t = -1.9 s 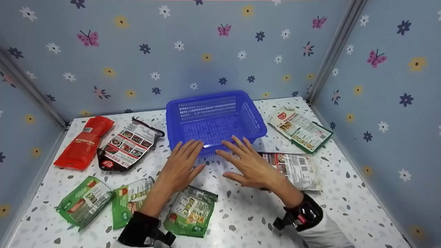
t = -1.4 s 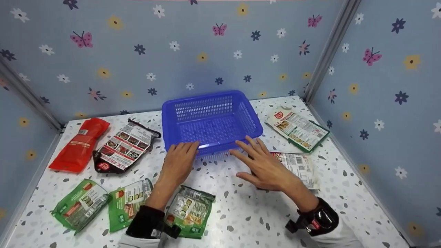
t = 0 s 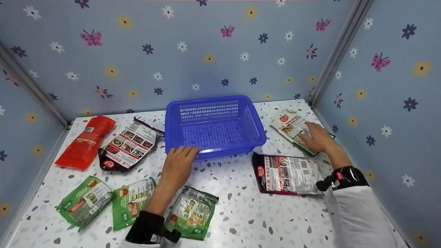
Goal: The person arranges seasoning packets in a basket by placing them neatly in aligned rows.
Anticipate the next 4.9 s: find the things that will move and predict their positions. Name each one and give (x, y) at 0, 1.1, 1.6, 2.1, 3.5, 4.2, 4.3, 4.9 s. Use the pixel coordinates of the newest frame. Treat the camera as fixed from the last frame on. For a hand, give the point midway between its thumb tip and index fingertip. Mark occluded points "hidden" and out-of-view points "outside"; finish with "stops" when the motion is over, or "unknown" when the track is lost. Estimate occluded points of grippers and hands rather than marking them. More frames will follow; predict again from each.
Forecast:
white and green mushroom soup seasoning pouch: (296, 130) (299, 130) (301, 132) (302, 132) (300, 97) (238, 101) (233, 101) (214, 114)
left hand: (195, 149) (194, 149) (194, 149) (194, 148) (194, 148) (195, 140) (194, 138) (198, 136)
right hand: (297, 125) (305, 126) (312, 130) (316, 131) (315, 106) (262, 107) (258, 107) (242, 117)

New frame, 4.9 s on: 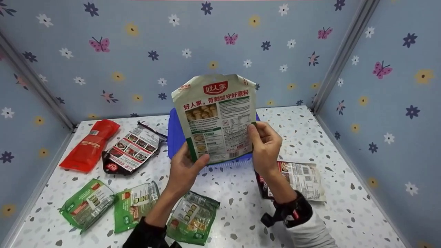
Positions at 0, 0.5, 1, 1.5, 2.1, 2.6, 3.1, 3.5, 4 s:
white and green mushroom soup seasoning pouch: (217, 119) (207, 127) (205, 128) (191, 122) (196, 125) (206, 130) (215, 133) (216, 131) (223, 125)
left hand: (200, 141) (202, 144) (200, 144) (186, 139) (179, 137) (182, 140) (196, 145) (197, 145) (208, 147)
right hand: (244, 122) (236, 127) (233, 128) (230, 127) (209, 132) (203, 138) (215, 134) (222, 132) (232, 125)

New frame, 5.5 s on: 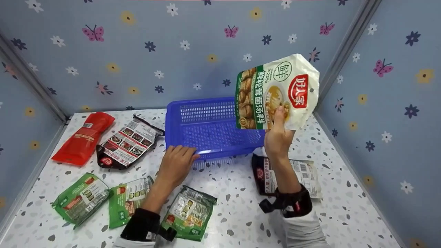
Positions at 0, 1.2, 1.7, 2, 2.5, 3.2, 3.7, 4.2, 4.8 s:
white and green mushroom soup seasoning pouch: (276, 93) (250, 112) (248, 114) (248, 114) (250, 113) stops
right hand: (282, 98) (247, 109) (244, 113) (244, 112) (248, 112) (247, 110) (247, 105) (251, 101) (257, 101)

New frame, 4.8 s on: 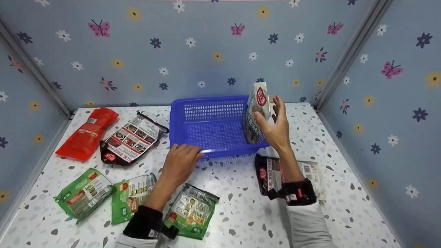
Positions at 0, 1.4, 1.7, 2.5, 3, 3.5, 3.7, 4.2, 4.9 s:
dark purple pickled fish seasoning pouch: (289, 177) (289, 177) (289, 177) (289, 178) (289, 187) (288, 191) (286, 189) (265, 181) (240, 140)
right hand: (263, 101) (276, 138) (274, 149) (275, 159) (272, 169) (272, 169) (271, 168) (261, 160) (253, 124)

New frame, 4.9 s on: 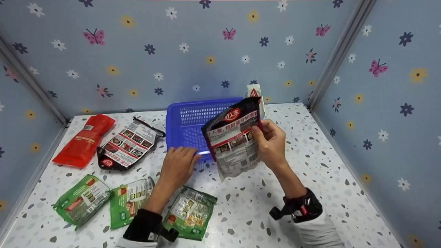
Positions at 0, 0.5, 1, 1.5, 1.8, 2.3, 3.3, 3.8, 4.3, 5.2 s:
dark purple pickled fish seasoning pouch: (234, 139) (227, 127) (227, 129) (225, 131) (223, 133) (220, 134) (214, 131) (205, 124) (212, 129) (219, 135)
left hand: (195, 151) (195, 151) (192, 140) (203, 142) (210, 144) (213, 147) (205, 142) (188, 135) (187, 138) (203, 145)
right hand: (247, 124) (244, 116) (244, 117) (241, 119) (239, 122) (236, 122) (235, 117) (225, 123) (211, 137) (221, 132)

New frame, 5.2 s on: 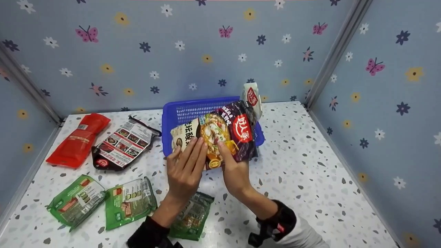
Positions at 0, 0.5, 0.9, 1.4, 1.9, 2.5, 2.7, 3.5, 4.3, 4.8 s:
dark purple pickled fish seasoning pouch: (215, 135) (215, 135) (216, 135) (224, 129) (244, 118) (250, 116) (249, 116) (250, 110) (236, 104) (233, 110)
left hand: (199, 145) (202, 146) (202, 146) (210, 148) (196, 143) (190, 147) (190, 149) stops
right hand: (217, 132) (219, 133) (222, 131) (230, 126) (249, 116) (253, 115) (253, 115) (254, 108) (237, 97) (228, 109)

